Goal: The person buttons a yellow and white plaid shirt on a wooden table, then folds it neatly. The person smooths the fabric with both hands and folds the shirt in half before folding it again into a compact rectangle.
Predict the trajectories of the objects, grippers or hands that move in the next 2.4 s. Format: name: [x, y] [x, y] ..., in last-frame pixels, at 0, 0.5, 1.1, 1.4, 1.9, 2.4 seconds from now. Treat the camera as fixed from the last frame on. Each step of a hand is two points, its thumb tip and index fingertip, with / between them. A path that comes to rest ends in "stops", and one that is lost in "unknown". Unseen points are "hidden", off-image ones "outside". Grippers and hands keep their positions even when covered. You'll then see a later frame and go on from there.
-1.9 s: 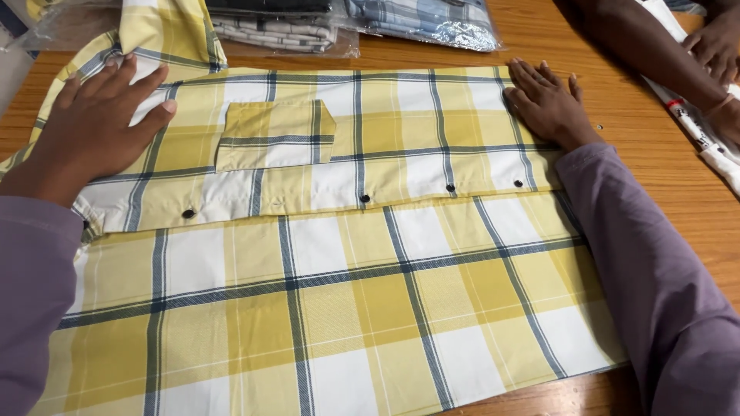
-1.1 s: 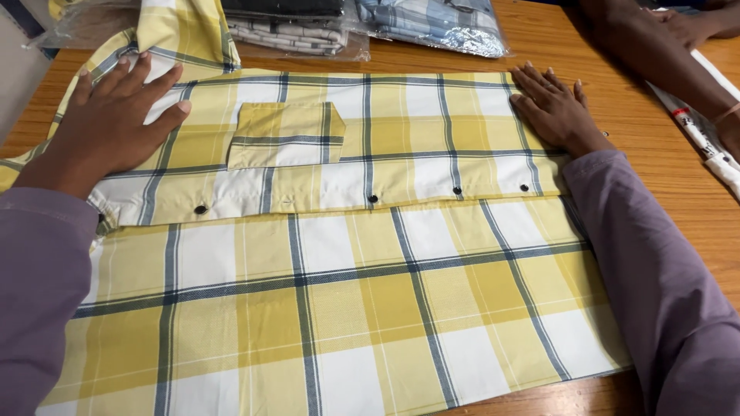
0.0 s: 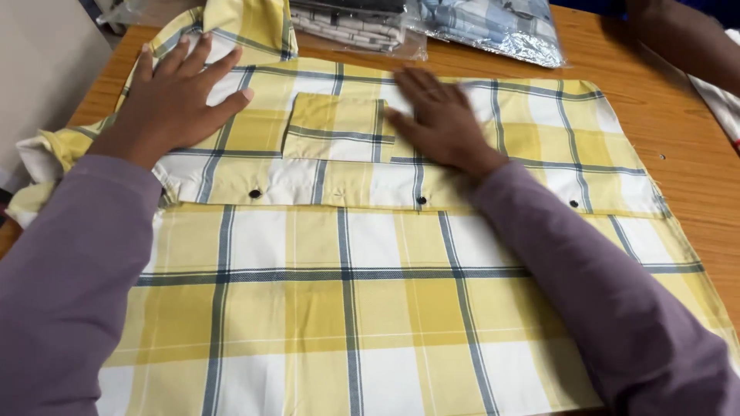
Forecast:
left hand: [242, 99]/[236, 50] [247, 105]/[238, 55] [236, 95]/[248, 82] [255, 105]/[249, 55] [236, 100]/[232, 59] [343, 137]/[351, 86]
right hand: [388, 113]/[398, 70] [571, 117]/[580, 86] [566, 114]/[576, 86] [543, 122]/[541, 84] [547, 129]/[549, 94] [513, 135]/[513, 90]

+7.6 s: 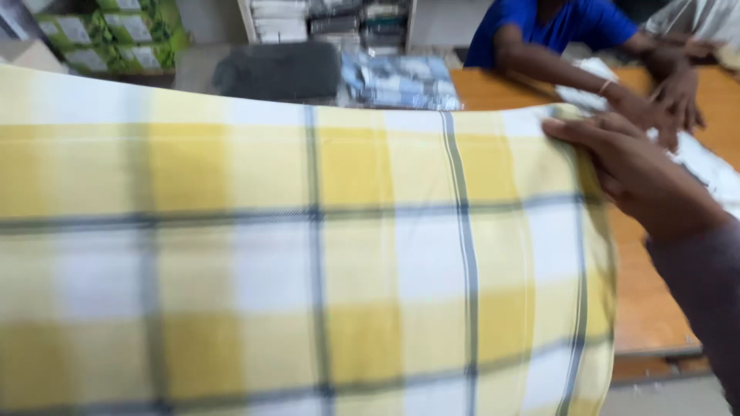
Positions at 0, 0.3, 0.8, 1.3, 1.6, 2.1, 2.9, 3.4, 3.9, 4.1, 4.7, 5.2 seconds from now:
yellow and white plaid shirt: [312, 260] [302, 284] [330, 258] [314, 273] [314, 273] [314, 273] [314, 273] [314, 273] [304, 281] [300, 275] [277, 256] [277, 256]
left hand: [40, 95]/[40, 109] [131, 49]/[127, 56] [250, 62]/[226, 75] [266, 107]/[257, 93] [221, 203]/[219, 171] [210, 233]/[203, 197] [250, 199]/[252, 164] stops
right hand: [562, 152]/[551, 152] [472, 161]/[486, 184] [491, 134]/[487, 139] [512, 130]/[513, 116] [465, 235]/[463, 193] [482, 270]/[479, 220] [449, 181]/[452, 152] [382, 163]/[379, 151] [373, 156]/[373, 153] [392, 139]/[394, 141] [407, 139]/[417, 110] [413, 157]/[410, 133]

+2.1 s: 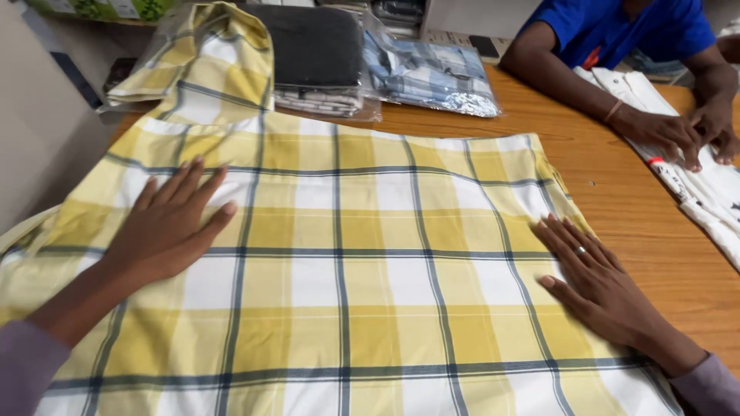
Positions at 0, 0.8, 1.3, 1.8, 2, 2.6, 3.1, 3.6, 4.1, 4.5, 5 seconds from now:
yellow and white plaid shirt: [303, 260] [303, 260] [303, 260] [310, 264] [311, 259] [313, 246] stops
left hand: [228, 211]/[218, 166] [275, 173]/[277, 131] [273, 172]/[273, 131] [270, 172]/[271, 130] [271, 172]/[272, 131] [273, 173]/[276, 132] [274, 171]/[276, 128] [275, 176]/[278, 133] [272, 178]/[275, 133] [276, 179]/[278, 137] [244, 165]/[228, 123]
right hand: [544, 279]/[541, 222] [497, 172]/[499, 141] [427, 145]/[423, 131] [417, 136]/[416, 132] [438, 119]/[438, 121] [451, 120]/[465, 89] [458, 142]/[454, 114] [380, 150]/[381, 118] [449, 170]/[451, 134] [504, 162]/[506, 131] [511, 177]/[512, 141]

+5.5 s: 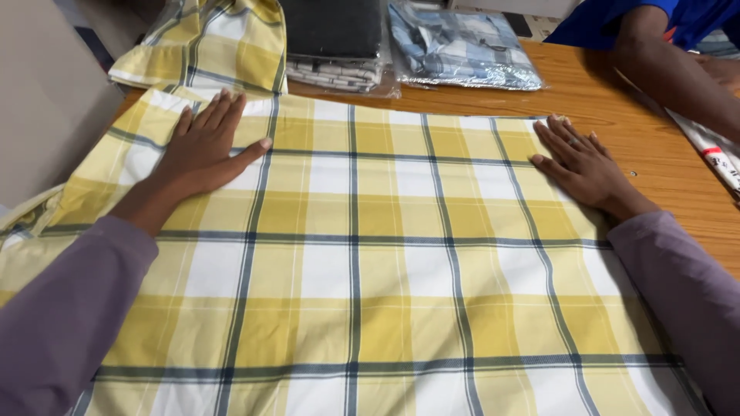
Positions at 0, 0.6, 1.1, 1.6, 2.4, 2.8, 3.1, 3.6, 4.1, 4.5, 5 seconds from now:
left hand: [266, 146]/[240, 94] [265, 138]/[251, 95] [255, 136]/[241, 90] [371, 223]/[387, 169] [372, 249]/[377, 184] [343, 257]/[362, 199] [214, 243]/[236, 190] [240, 350]/[251, 303] [172, 334]/[171, 271] [197, 334]/[199, 264] [373, 239]/[386, 197]
right hand: [539, 161]/[540, 124] [430, 303]/[419, 237] [606, 360]/[609, 286] [523, 310]/[523, 240] [509, 241]/[502, 181] [510, 231]/[502, 179] [565, 227]/[562, 178] [487, 318]/[481, 245] [558, 313]/[557, 248] [502, 303]/[497, 237] [416, 257]/[402, 205]

